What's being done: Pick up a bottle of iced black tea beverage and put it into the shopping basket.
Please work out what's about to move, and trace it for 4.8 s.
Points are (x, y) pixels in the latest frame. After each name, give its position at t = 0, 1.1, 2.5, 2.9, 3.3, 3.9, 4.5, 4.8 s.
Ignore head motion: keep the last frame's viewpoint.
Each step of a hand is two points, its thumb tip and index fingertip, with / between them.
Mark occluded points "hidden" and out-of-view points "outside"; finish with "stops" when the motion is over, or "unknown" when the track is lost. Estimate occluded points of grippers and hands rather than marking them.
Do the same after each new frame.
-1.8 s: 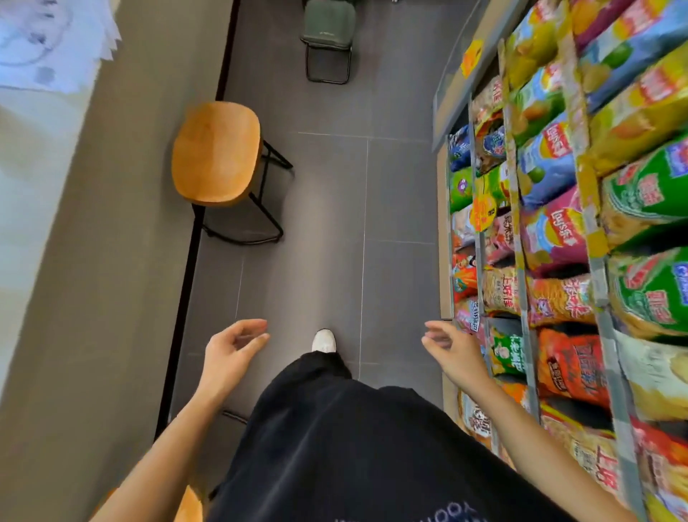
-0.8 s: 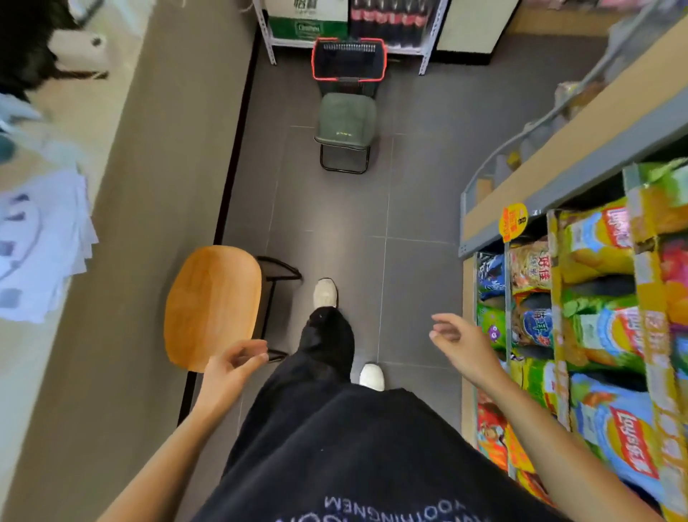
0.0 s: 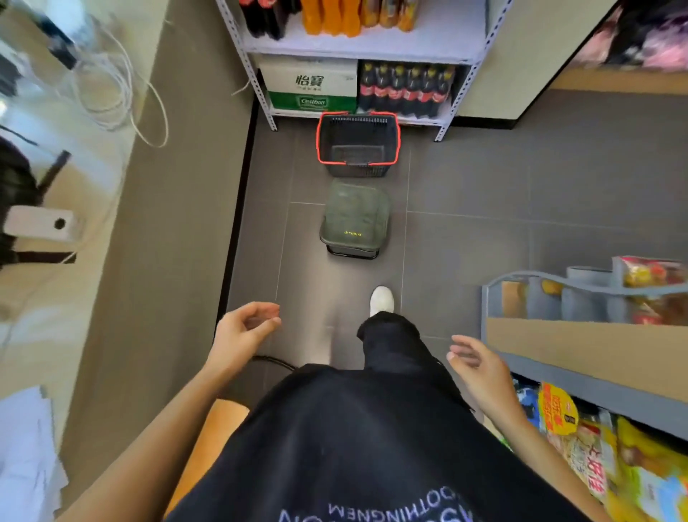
orange Fanta bottle: (351, 16) (351, 16) (370, 15) (383, 77) (372, 106) (368, 94) (366, 93) (358, 113)
left hand: (277, 320)/(280, 310) (282, 23)/(284, 20) (343, 64)/(344, 56) (366, 75)/(365, 57) (372, 92)/(377, 79) (361, 77)/(367, 67) (356, 77)/(357, 64) (356, 96)/(351, 88)
right hand: (451, 357)/(452, 341) (412, 69)/(415, 55) (360, 40)/(369, 23) (372, 91)/(379, 78) (365, 117)/(367, 106) (364, 102)/(367, 99) (367, 95)/(364, 92) (359, 112)/(357, 109)

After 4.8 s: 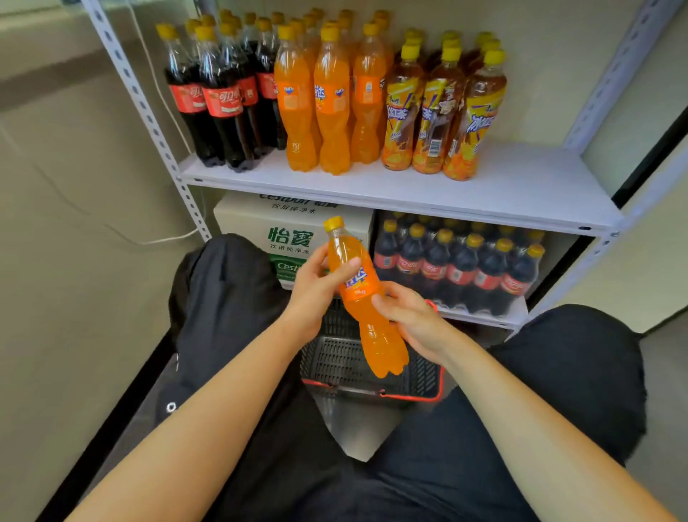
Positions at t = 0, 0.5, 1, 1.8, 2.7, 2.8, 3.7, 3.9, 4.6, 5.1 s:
orange Fanta bottle: (364, 297) (368, 319) (374, 278) (417, 178) (433, 171) (423, 168) (385, 111) (388, 111) (385, 103) (385, 103)
iced black tea bottle: (475, 118) (475, 118) (475, 118) (475, 118) (475, 118) (475, 118) (477, 118) (478, 119) (453, 185) (410, 216)
left hand: (362, 262)/(352, 248) (341, 255)/(339, 228) (349, 206)/(350, 199) (379, 212)/(381, 175) (400, 202)/(404, 200) (402, 198)/(412, 196) (387, 134)/(377, 121) (387, 153)/(374, 127) (409, 170)/(408, 148) (405, 184)/(405, 164)
right hand: (366, 297)/(364, 289) (364, 317)/(361, 305) (364, 281)/(368, 258) (419, 190)/(413, 185) (423, 195)/(449, 170) (412, 200)/(445, 163) (452, 149)/(489, 130) (451, 149)/(475, 136) (457, 200)/(434, 195) (402, 226)/(412, 211)

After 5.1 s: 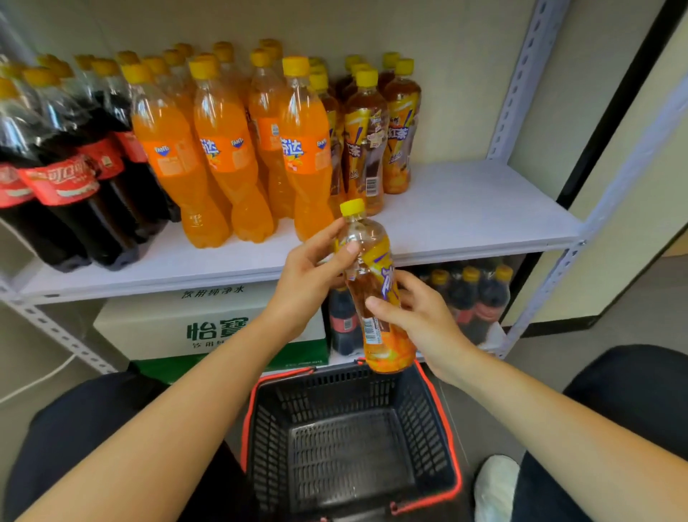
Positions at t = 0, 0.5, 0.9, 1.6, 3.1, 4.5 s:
iced black tea bottle: (375, 287) (372, 282) (373, 292) (378, 282) (370, 286) (352, 439)
left hand: (358, 248)/(348, 218) (351, 231)/(352, 210) (362, 241)/(353, 220) (344, 265)/(346, 215) (344, 249)/(342, 229) (250, 476)/(256, 420)
right hand: (367, 300)/(371, 273) (385, 280)/(364, 271) (370, 296)/(373, 273) (389, 280)/(375, 262) (381, 295)/(377, 262) (347, 447)/(342, 425)

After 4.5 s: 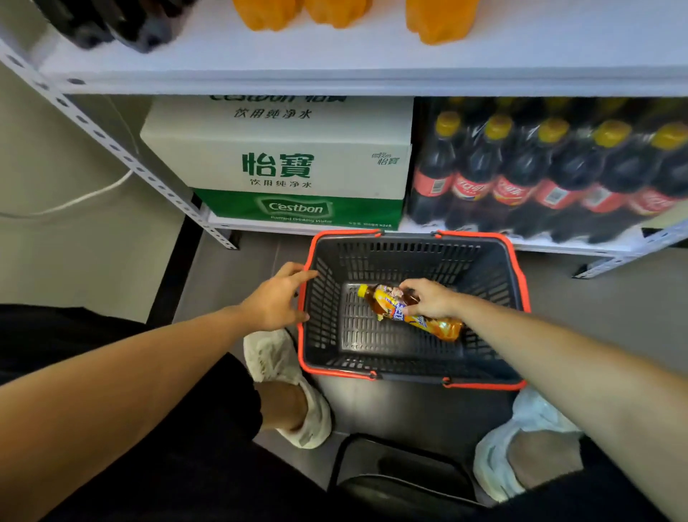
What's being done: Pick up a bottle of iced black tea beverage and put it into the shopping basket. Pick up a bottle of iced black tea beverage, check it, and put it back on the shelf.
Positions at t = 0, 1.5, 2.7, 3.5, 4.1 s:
orange Fanta bottle: (441, 19) outside outside stops
iced black tea bottle: hidden outside (623, 185) (583, 156) (567, 146)
left hand: (306, 319)/(314, 271) outside (524, 84)/(531, 41) (515, 70)/(501, 37) (500, 69)/(477, 28)
right hand: (402, 315)/(399, 293) outside (493, 231)/(476, 186) (493, 220)/(486, 169) (483, 217)/(504, 155)

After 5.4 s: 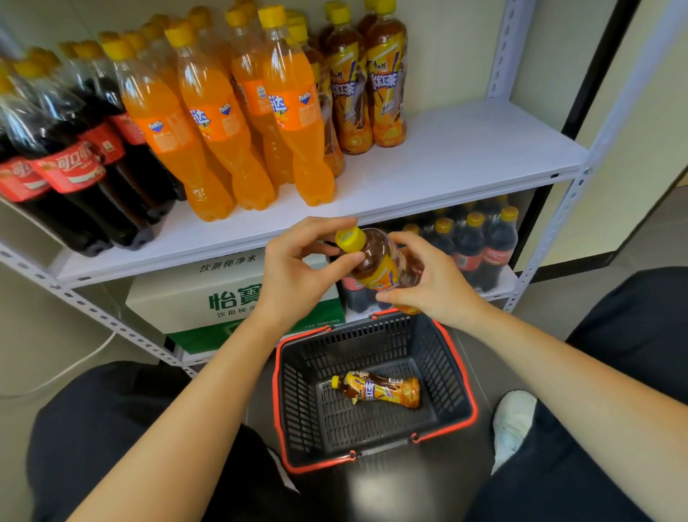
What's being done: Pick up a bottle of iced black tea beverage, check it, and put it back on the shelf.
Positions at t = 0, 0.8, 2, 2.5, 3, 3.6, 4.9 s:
iced black tea bottle: (382, 267) (379, 273) (402, 220) (397, 227) (408, 229) (474, 126) (500, 40)
iced black tea bottle: (386, 75) (386, 75) (386, 75) (386, 75) (386, 75) (386, 75) (412, 73)
left hand: (360, 255)/(354, 222) (336, 240)/(347, 227) (378, 276)/(370, 221) (385, 276)/(370, 214) (393, 283)/(382, 249) (398, 199)/(397, 184) (424, 118)/(399, 105)
right hand: (374, 295)/(381, 239) (372, 302)/(375, 244) (410, 229)/(410, 213) (414, 216)/(399, 218) (411, 216)/(398, 218) (458, 146)/(488, 102) (481, 96)/(498, 84)

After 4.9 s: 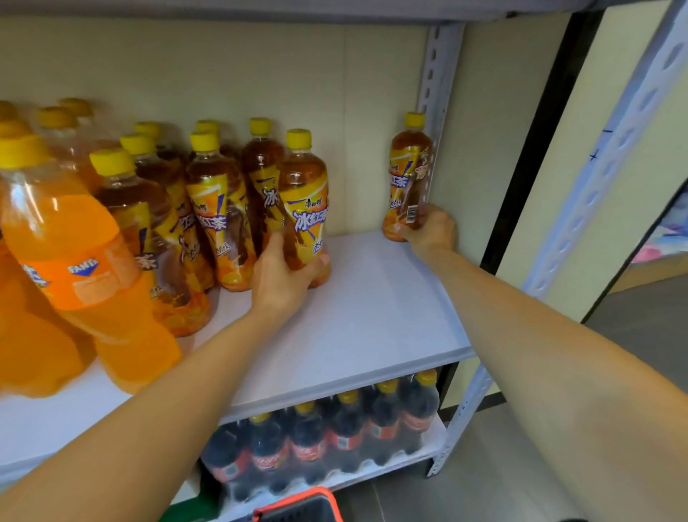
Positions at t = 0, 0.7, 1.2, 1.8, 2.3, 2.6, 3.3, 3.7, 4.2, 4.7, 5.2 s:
iced black tea bottle: (305, 210) (296, 289) (219, 505) outside outside outside outside outside outside outside outside
left hand: (324, 256)/(296, 236) (327, 346)/(319, 319) (149, 494)/(198, 379) (146, 494)/(170, 426) (159, 493)/(172, 416) outside/(167, 404) outside/(243, 502) outside/(243, 503) outside/(226, 505) outside outside/(227, 510)
right hand: (393, 229)/(410, 217) (304, 396)/(324, 317) outside/(249, 499) outside outside outside (271, 501)/(246, 503) (293, 474)/(304, 427) outside/(306, 473) (323, 496)/(313, 442) outside

